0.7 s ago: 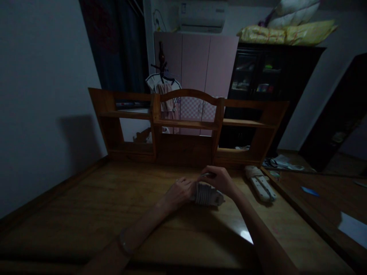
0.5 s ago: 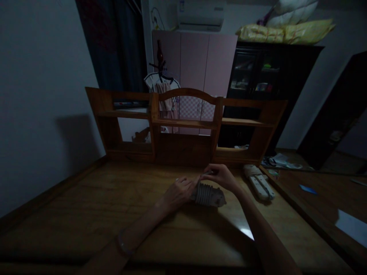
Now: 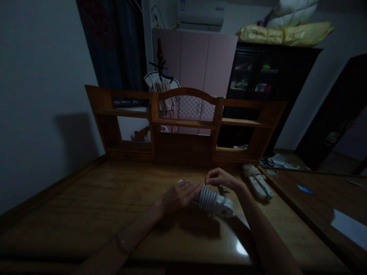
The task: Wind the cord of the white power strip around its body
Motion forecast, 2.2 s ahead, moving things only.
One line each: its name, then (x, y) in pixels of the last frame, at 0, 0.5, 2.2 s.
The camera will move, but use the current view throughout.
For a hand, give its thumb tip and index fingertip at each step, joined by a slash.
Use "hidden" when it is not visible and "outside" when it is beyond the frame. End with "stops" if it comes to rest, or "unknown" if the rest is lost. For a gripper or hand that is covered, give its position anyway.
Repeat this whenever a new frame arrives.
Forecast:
white power strip with coiled cord: (210, 202) (191, 170) (197, 179)
left hand: (194, 197)/(205, 186) (189, 181)/(183, 165) (198, 188)/(192, 170)
right hand: (207, 183)/(207, 184) (197, 177)/(199, 183) (194, 179)/(194, 170)

